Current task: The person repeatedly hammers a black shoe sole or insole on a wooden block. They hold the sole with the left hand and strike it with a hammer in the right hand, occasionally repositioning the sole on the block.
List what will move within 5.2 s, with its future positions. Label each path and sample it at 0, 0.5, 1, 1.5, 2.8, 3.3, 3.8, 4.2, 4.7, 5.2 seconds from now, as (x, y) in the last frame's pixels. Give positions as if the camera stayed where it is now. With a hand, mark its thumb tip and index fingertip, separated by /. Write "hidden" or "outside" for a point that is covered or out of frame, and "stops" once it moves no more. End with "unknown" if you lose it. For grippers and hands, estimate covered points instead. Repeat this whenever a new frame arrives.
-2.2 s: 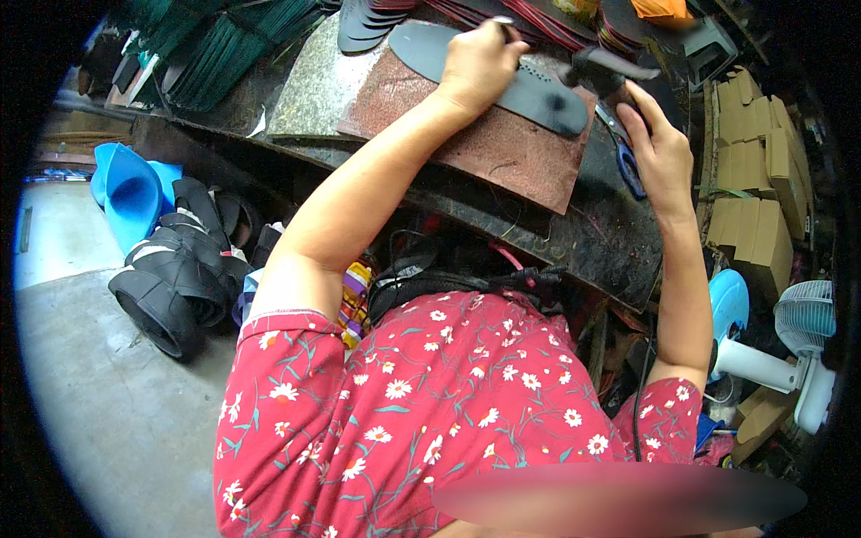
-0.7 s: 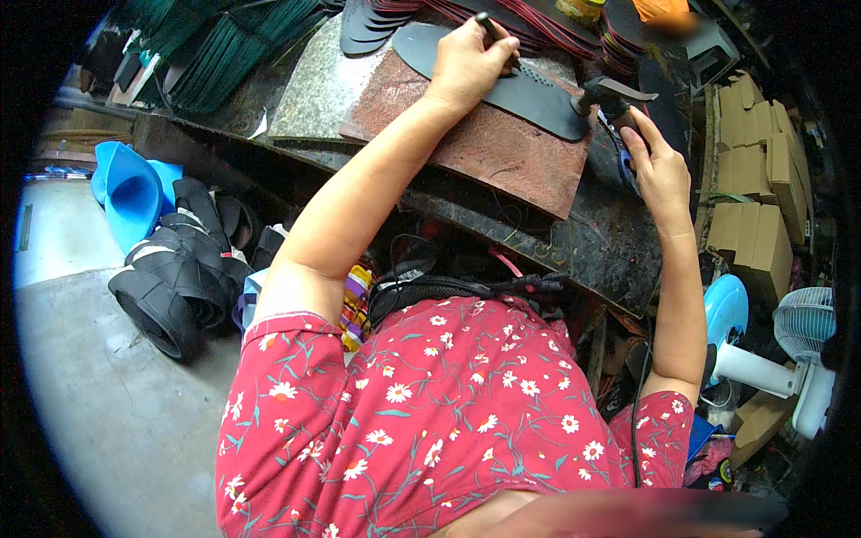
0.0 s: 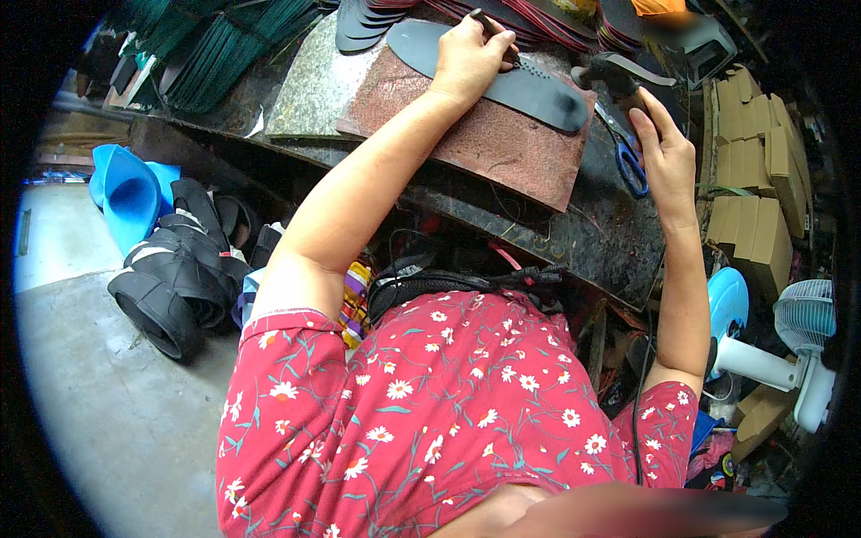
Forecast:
claw hammer: (622, 91) (625, 76) (612, 92) (648, 104) (607, 201) stops
metal hole punch: (492, 34) (549, 51) (498, 32) (509, 35) (375, 56) (374, 60) (377, 60) (372, 59) (368, 59) (432, 48)
black insole with red underside: hidden hidden hidden (661, 74) hidden (657, 102) (689, 104) (527, 64) (494, 72) (500, 78)
left hand: (515, 32)/(513, 37) (553, 67)/(540, 50) (519, 42)/(507, 42) (528, 48)/(515, 35) (388, 42)/(381, 49) (385, 47)/(382, 50) (393, 49)/(387, 53) (385, 46)/(379, 50) (385, 46)/(377, 50) (437, 32)/(440, 40)
right hand: (633, 112)/(636, 91) (628, 106)/(631, 82) (631, 120)/(636, 97) (644, 136)/(651, 111) (603, 29)/(599, 11) (660, 170)/(677, 138) (726, 147)/(728, 139) (586, 150)/(579, 114) (560, 127)/(550, 93) (552, 131)/(543, 87)

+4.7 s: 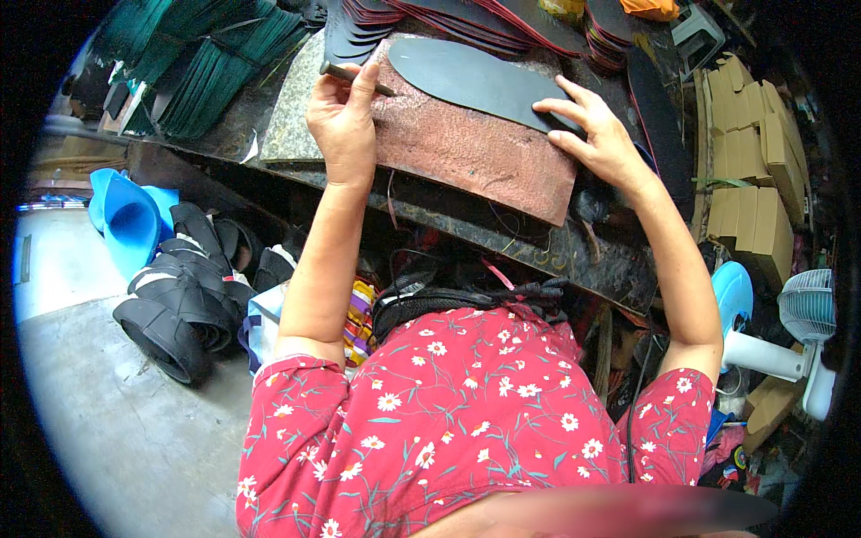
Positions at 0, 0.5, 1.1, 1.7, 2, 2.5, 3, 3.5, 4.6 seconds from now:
claw hammer: (595, 210) (595, 210) (641, 176) (632, 64) (593, 56) (599, 77) (605, 100) (699, 66) (648, 86)
metal hole punch: (357, 79) (420, 64) (469, 41) (478, 40) (518, 46) (486, 41) (491, 41) (527, 46) (514, 51)
left hand: (373, 66)/(365, 70) (423, 47)/(428, 55) (490, 42)/(484, 40) (500, 49)/(492, 45) (524, 60)/(507, 52) (504, 48)/(498, 48) (509, 42)/(498, 39) (540, 64)/(525, 49) (531, 54)/(521, 54)
right hand: (553, 135)/(541, 101) (545, 140)/(534, 96) (651, 194)/(645, 181) (647, 103)/(644, 68) (610, 88)/(608, 59) (620, 109)/(621, 80) (625, 124)/(627, 98) (694, 115)/(706, 74) (669, 125)/(671, 95)

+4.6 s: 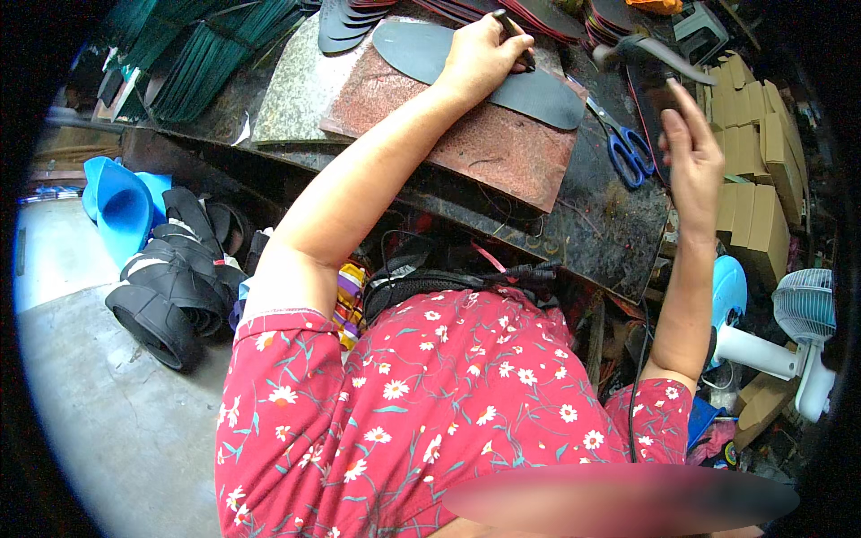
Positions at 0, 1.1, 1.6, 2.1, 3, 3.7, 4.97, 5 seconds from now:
claw hammer: (648, 73) (597, 84) (649, 5) (636, 14) (717, 37) (710, 54) (624, 66) (628, 72)
metal hole punch: (513, 35) (464, 16) (503, 23) (468, 18) (480, 25) (491, 27) (551, 52) (539, 40)
left hand: (530, 39)/(519, 39) (482, 18)/(474, 22) (509, 37)/(492, 29) (491, 27)/(475, 25) (500, 29)/(491, 30) (507, 36)/(499, 37) (541, 52)/(528, 40) (540, 50)/(528, 39)
right hand: (669, 114)/(672, 85) (616, 114)/(616, 95) (649, 47)/(653, 1) (655, 64)/(653, 26) (724, 96)/(725, 54) (718, 113)/(721, 77) (651, 108)/(655, 78) (644, 107)/(648, 81)

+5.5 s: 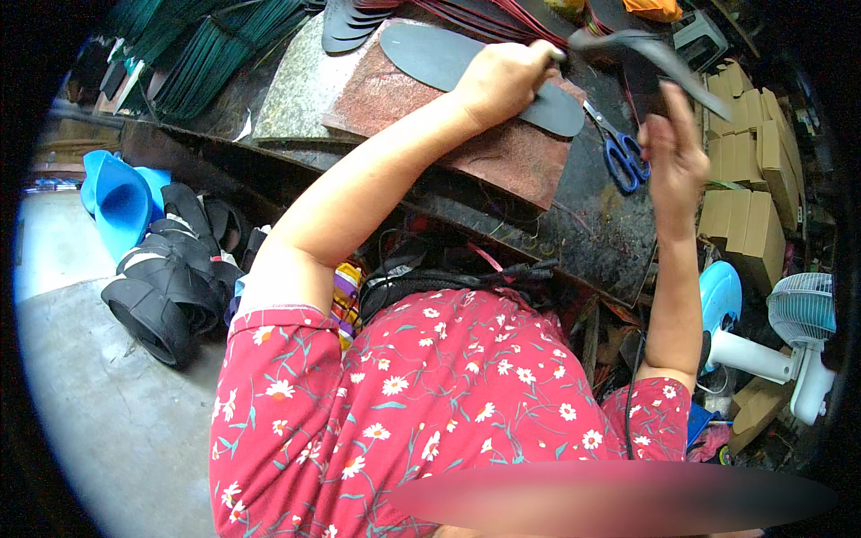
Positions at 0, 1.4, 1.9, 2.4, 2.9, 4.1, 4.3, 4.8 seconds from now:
claw hammer: (646, 70) (620, 35) (641, 44) (626, 74) (605, 71) (600, 67) (591, 87) (609, 74)
metal hole punch: (554, 58) (487, 32) (496, 34) (499, 32) (539, 45) (494, 28) (487, 32) (510, 33)
left hand: (553, 71)/(547, 58) (507, 38)/(494, 36) (509, 36)/(502, 39) (521, 41)/(512, 36) (546, 65)/(536, 45) (513, 39)/(499, 34) (501, 34)/(497, 38) (518, 43)/(506, 37)
right hand: (649, 113)/(659, 75) (638, 79)/(639, 45) (658, 89)/(661, 56) (640, 108)/(647, 82) (619, 108)/(622, 78) (617, 100)/(618, 75) (609, 109)/(611, 88) (626, 109)/(628, 83)

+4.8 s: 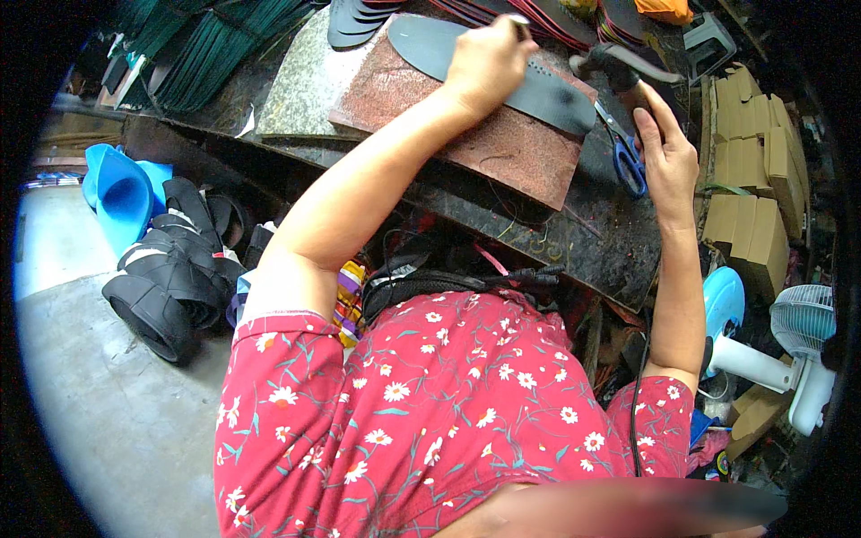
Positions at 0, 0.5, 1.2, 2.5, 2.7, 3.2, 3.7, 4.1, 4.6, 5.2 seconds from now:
claw hammer: (622, 77) (732, 81) (601, 83) (617, 73) (604, 84) (724, 48) (634, 192) (602, 209) stops
metal hole punch: (521, 31) (533, 38) (496, 29) (532, 35) (485, 20) (509, 29) (463, 11) (399, 8) (366, 49) (348, 54)
black insole with red underside: (495, 77) (495, 77) (495, 77) (495, 77) (495, 77) (495, 77) (495, 77) (481, 65) outside (545, 4)
reddish-brown punching block: (465, 121) (465, 121) (465, 121) (465, 121) (465, 121) (465, 121) (465, 121) (465, 121) (465, 121) (471, 98)
left hand: (528, 42)/(517, 35) (548, 56)/(537, 41) (516, 39)/(505, 38) (544, 55)/(529, 42) (498, 17)/(494, 19) (530, 45)/(513, 40) outside/(467, 8) (427, 11)/(405, 9) (379, 36)/(376, 42) (367, 44)/(367, 49)
right hand: (638, 112)/(640, 86) (719, 121)/(723, 78) (620, 108)/(622, 89) (631, 103)/(630, 80) (622, 112)/(623, 92) (731, 96)/(732, 55) (643, 214)/(651, 185) (584, 146)/(580, 105) (570, 30)/(579, 2) (543, 191)/(560, 112)

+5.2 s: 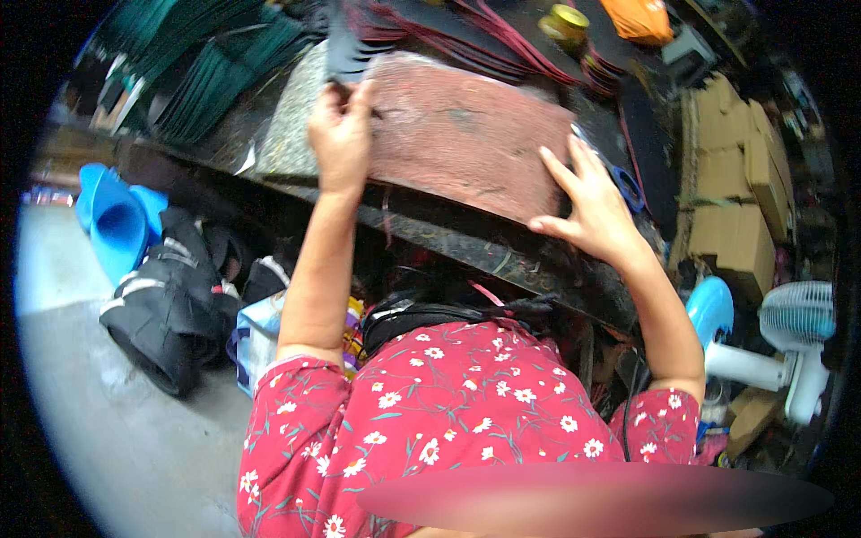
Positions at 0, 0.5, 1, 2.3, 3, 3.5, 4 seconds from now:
metal hole punch: (346, 94) (343, 102) (347, 100) hidden (287, 101) (366, 124) (404, 132)
black insole with red underside: (648, 145) (651, 138) (680, 137) (444, 112) (444, 112) (481, 136) (480, 140)
reddish-brown punching block: (464, 140) (456, 137) (456, 137) (443, 137) (435, 174) (448, 179) (448, 179)
gray speckled stone slab: (292, 124) (292, 124) (292, 124) (314, 127) (310, 123) stops
left hand: (364, 84)/(364, 90) (355, 88)/(353, 92) (360, 85)/(352, 92) (296, 77)/(302, 89) (287, 87)/(302, 92) (366, 108)/(375, 111) (417, 132)/(417, 123)
right hand: (532, 225)/(547, 148) (632, 186)/(648, 159) (712, 191)/(716, 183) (538, 70)/(544, 59) (552, 110)/(554, 105) (546, 205)/(541, 162) (570, 222)/(573, 170)

